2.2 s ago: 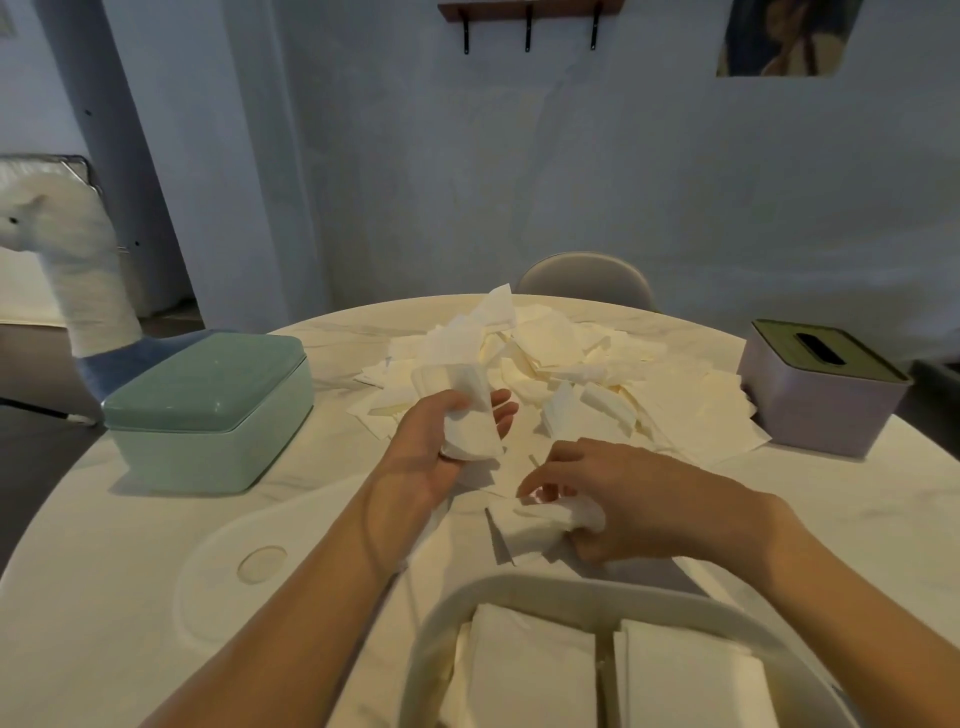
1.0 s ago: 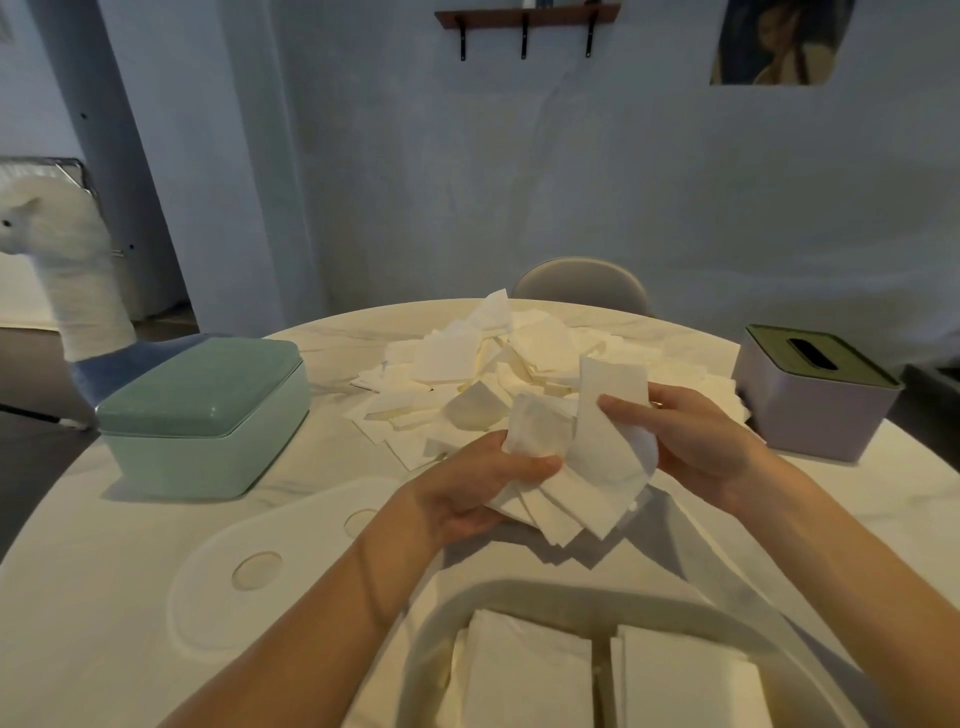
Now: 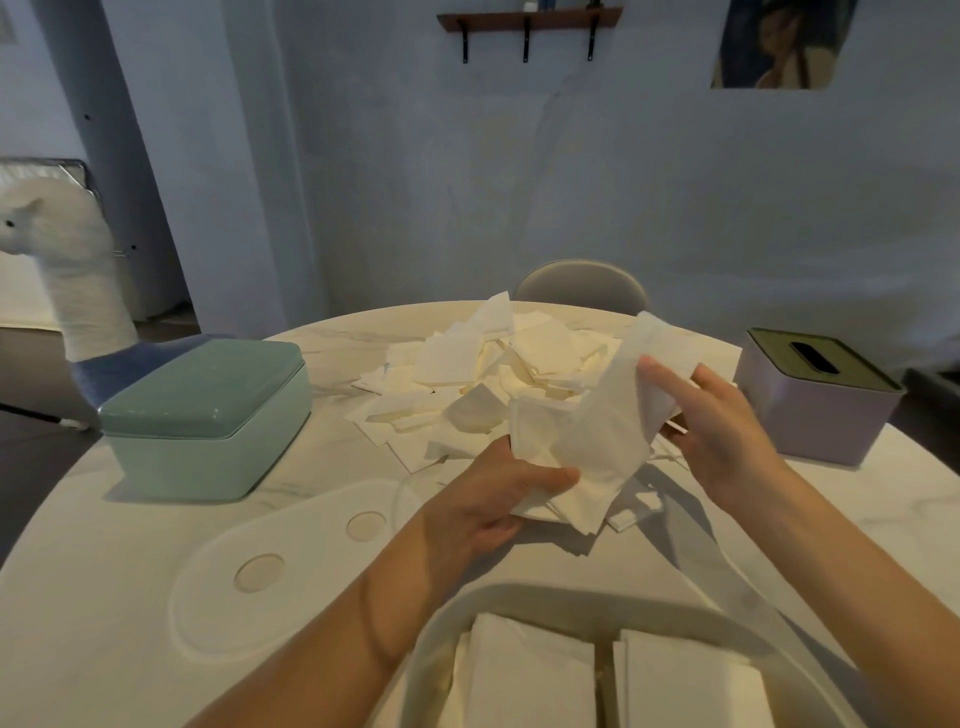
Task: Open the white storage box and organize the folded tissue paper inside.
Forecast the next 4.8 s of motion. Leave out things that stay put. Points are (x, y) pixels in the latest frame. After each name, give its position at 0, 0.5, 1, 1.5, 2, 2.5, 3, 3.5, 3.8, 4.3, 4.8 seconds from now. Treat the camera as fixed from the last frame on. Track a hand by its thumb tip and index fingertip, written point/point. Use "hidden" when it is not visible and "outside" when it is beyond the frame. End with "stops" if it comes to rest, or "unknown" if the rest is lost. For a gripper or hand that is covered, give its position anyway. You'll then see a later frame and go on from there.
stack of folded white tissues: (558, 462) (538, 449) (559, 454) (552, 445) (551, 447) (564, 469) (557, 462) (558, 464) (526, 447) (534, 443) (520, 439)
left hand: (587, 478)/(583, 433) (550, 454)/(561, 423) (568, 433)/(574, 421) (537, 399)/(546, 398) (526, 399)/(543, 391) (532, 391)/(572, 410) (542, 400)/(558, 409) (538, 405)/(553, 408) (522, 403)/(536, 397) (525, 391)/(542, 386) (510, 393)/(523, 386)
right hand: (643, 355)/(645, 346) (609, 369)/(586, 363) (605, 386)/(612, 377) (604, 384)/(603, 383) (611, 396)/(595, 383) (573, 424)/(578, 401) (599, 407)/(593, 399) (596, 414)/(594, 395) (624, 381)/(612, 374) (568, 415)/(584, 400) (573, 410)/(586, 381)

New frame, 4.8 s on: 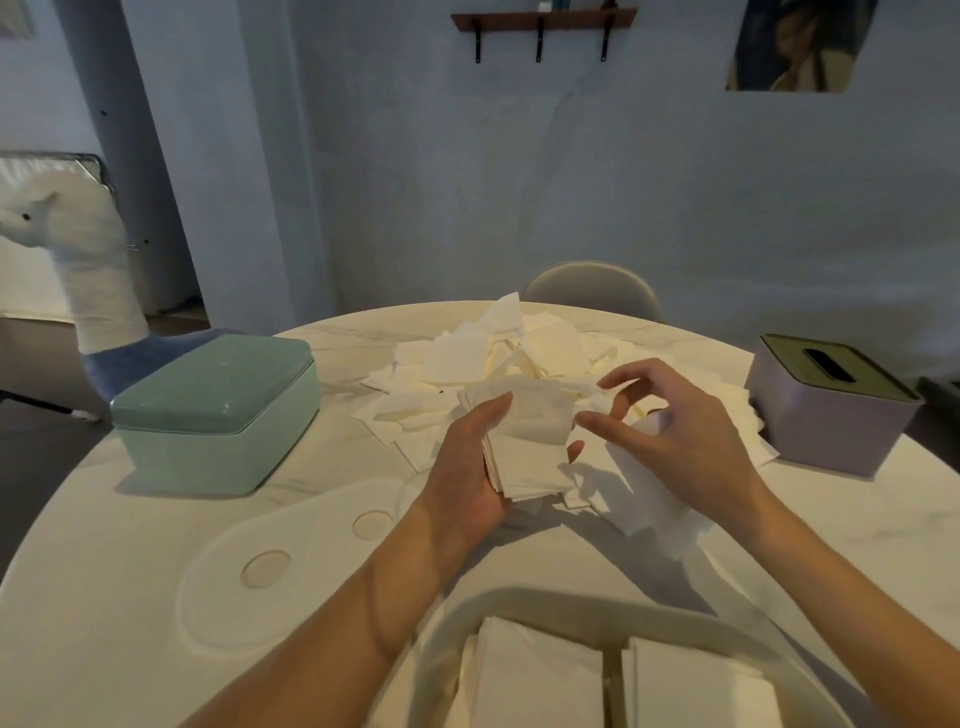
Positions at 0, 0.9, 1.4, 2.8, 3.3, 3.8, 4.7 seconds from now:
stack of folded white tissues: (528, 441) (590, 487) (592, 499) (469, 424) (471, 423) (482, 434) (559, 485)
left hand: (520, 395)/(532, 388) (592, 428)/(615, 437) (568, 416)/(604, 433) (506, 406)/(501, 378) (506, 409)/(498, 385) (494, 384)/(508, 392) (555, 388)/(593, 431)
right hand: (583, 414)/(597, 385) (609, 362)/(585, 410) (594, 466)/(583, 441) (596, 480)/(620, 454) (568, 453)/(608, 431) (580, 436)/(585, 414) (578, 434)/(585, 407)

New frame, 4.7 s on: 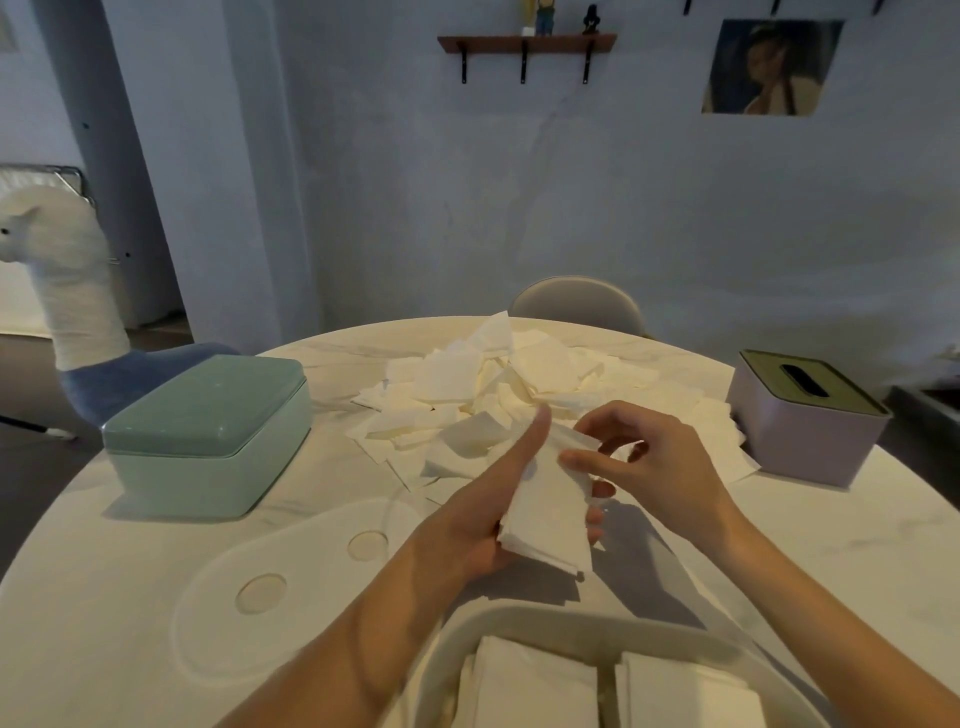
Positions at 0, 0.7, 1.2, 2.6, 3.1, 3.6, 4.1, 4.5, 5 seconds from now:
stack of folded white tissues: (550, 503) (589, 493) (578, 501) (589, 475) (548, 586) (546, 671) (551, 680) (544, 703) (544, 703)
left hand: (545, 409)/(582, 449) (587, 448)/(575, 439) (550, 436)/(550, 430) (595, 481)/(582, 456) outside/(572, 535) outside/(505, 607) outside/(556, 641) (528, 653)/(514, 586) (541, 502)/(511, 451)
right hand: (568, 453)/(574, 426) (601, 518)/(612, 458) (575, 506)/(576, 448) (642, 489)/(632, 456) (596, 592)/(560, 614) outside/(558, 720) outside/(600, 620) (575, 632)/(586, 594) (528, 501)/(524, 446)

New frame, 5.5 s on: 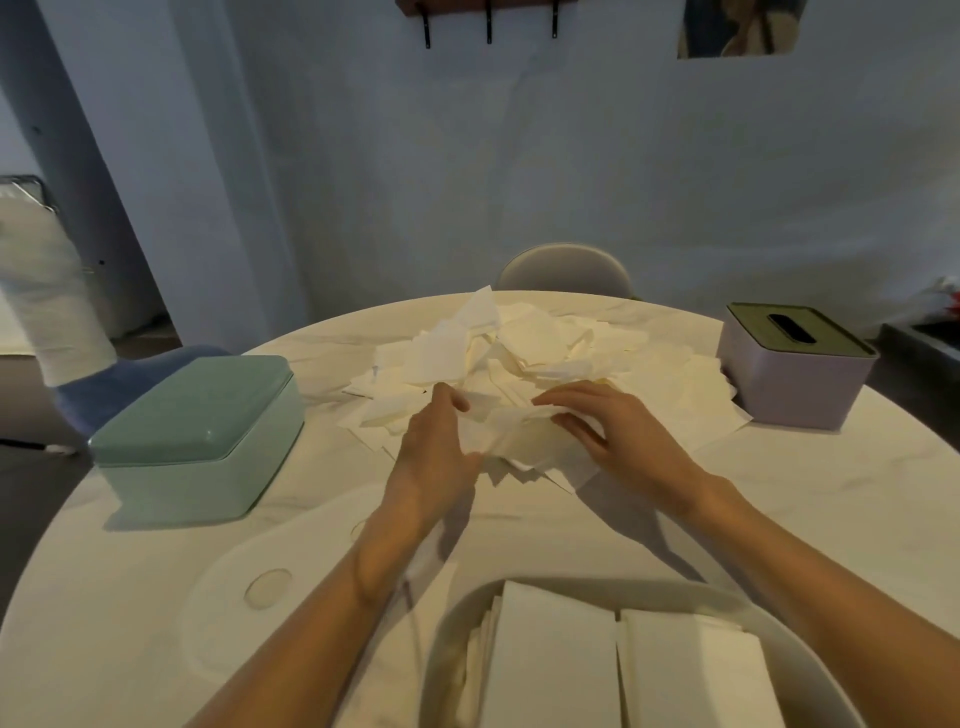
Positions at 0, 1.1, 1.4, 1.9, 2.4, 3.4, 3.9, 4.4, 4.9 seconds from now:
stack of folded white tissues: (510, 435) (525, 415) (547, 471) (549, 476) (539, 456) (532, 468) (535, 485) (521, 486) (545, 486)
left hand: (490, 448)/(466, 405) (463, 376)/(455, 370) (502, 410)/(521, 416) (546, 447)/(554, 441) (489, 403)/(521, 406) (478, 396)/(536, 413) (529, 439)/(548, 417) (466, 396)/(520, 408) (494, 387)/(543, 407)
right hand: (557, 417)/(536, 400) (594, 382)/(568, 359) (588, 418)/(560, 399) (577, 392)/(575, 391) (566, 415)/(564, 407) (565, 427)/(557, 433) (544, 448)/(568, 455) (560, 473)/(549, 466) (547, 419)/(547, 412)

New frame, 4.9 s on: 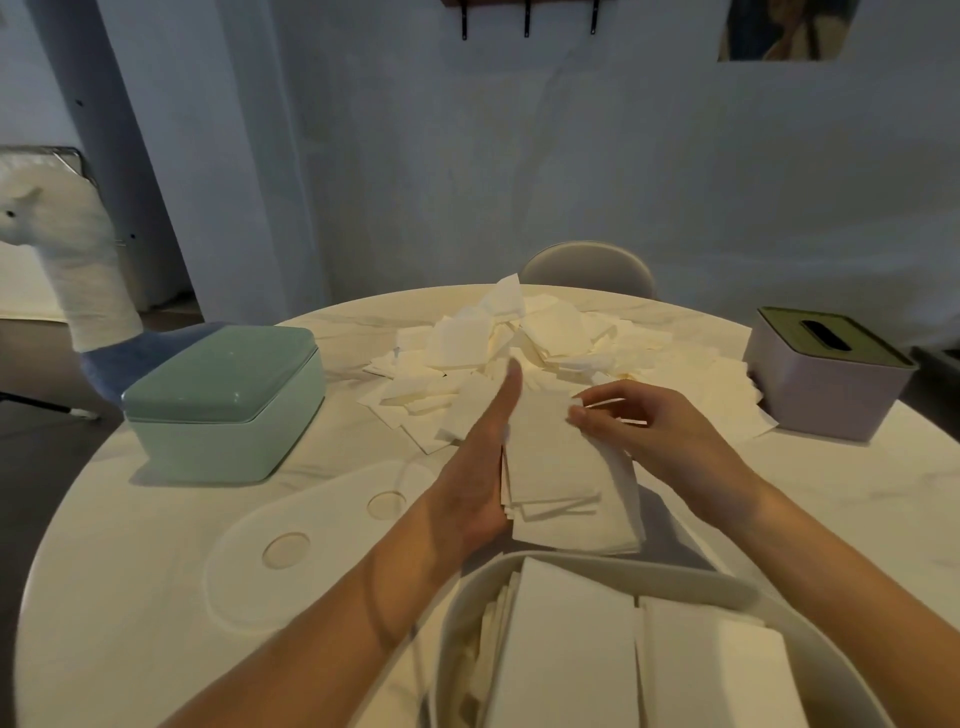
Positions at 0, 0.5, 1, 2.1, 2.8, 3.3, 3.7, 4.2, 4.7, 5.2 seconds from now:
stack of folded white tissues: (564, 473) (535, 452) (571, 473) (558, 482) (549, 451) (545, 461) (539, 464) (541, 463) (535, 457) (572, 421)
left hand: (519, 370)/(566, 395) (512, 392)/(529, 382) (523, 380)/(575, 400) (521, 374)/(587, 414) (554, 458)/(538, 430) (507, 390)/(509, 400) (488, 397)/(489, 388) (489, 407)/(497, 386) (528, 466)/(518, 443) (567, 415)/(563, 418)
right hand: (570, 405)/(570, 399) (612, 418)/(600, 407) (577, 408)/(575, 392) (571, 431)/(568, 424) (574, 448)/(563, 410) (536, 475)/(540, 398) (526, 490)/(533, 398) (549, 464)/(532, 416) (556, 466)/(545, 412) (624, 425)/(597, 399)

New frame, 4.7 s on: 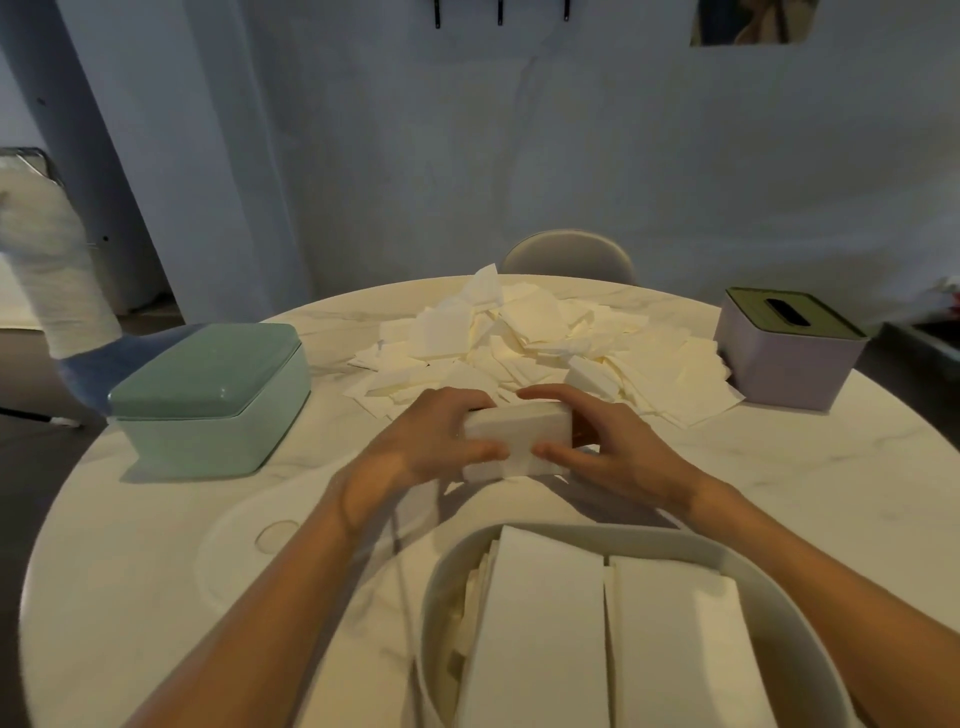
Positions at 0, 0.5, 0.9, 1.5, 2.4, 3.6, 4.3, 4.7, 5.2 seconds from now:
stack of folded white tissues: (516, 440) (550, 405) (659, 548) (677, 637) (685, 612) stops
small bunch of white tissues: hidden hidden hidden (554, 436) (524, 409) (494, 430) (503, 419) (511, 419) (509, 453)
left hand: (509, 447)/(499, 426) (539, 395)/(537, 399) (683, 595)/(612, 505) (711, 679)/(635, 581) (489, 388)/(485, 400) (483, 397)/(475, 381) (475, 353)/(494, 359) (442, 363)/(497, 370) (501, 361)/(553, 390)
right hand: (534, 445)/(523, 395) (593, 402)/(569, 379) (676, 466)/(644, 470) (643, 530)/(655, 513) (542, 386)/(528, 374) (526, 438)/(523, 433) (517, 395)/(533, 354) (544, 370)/(527, 358) (520, 409)/(523, 410)

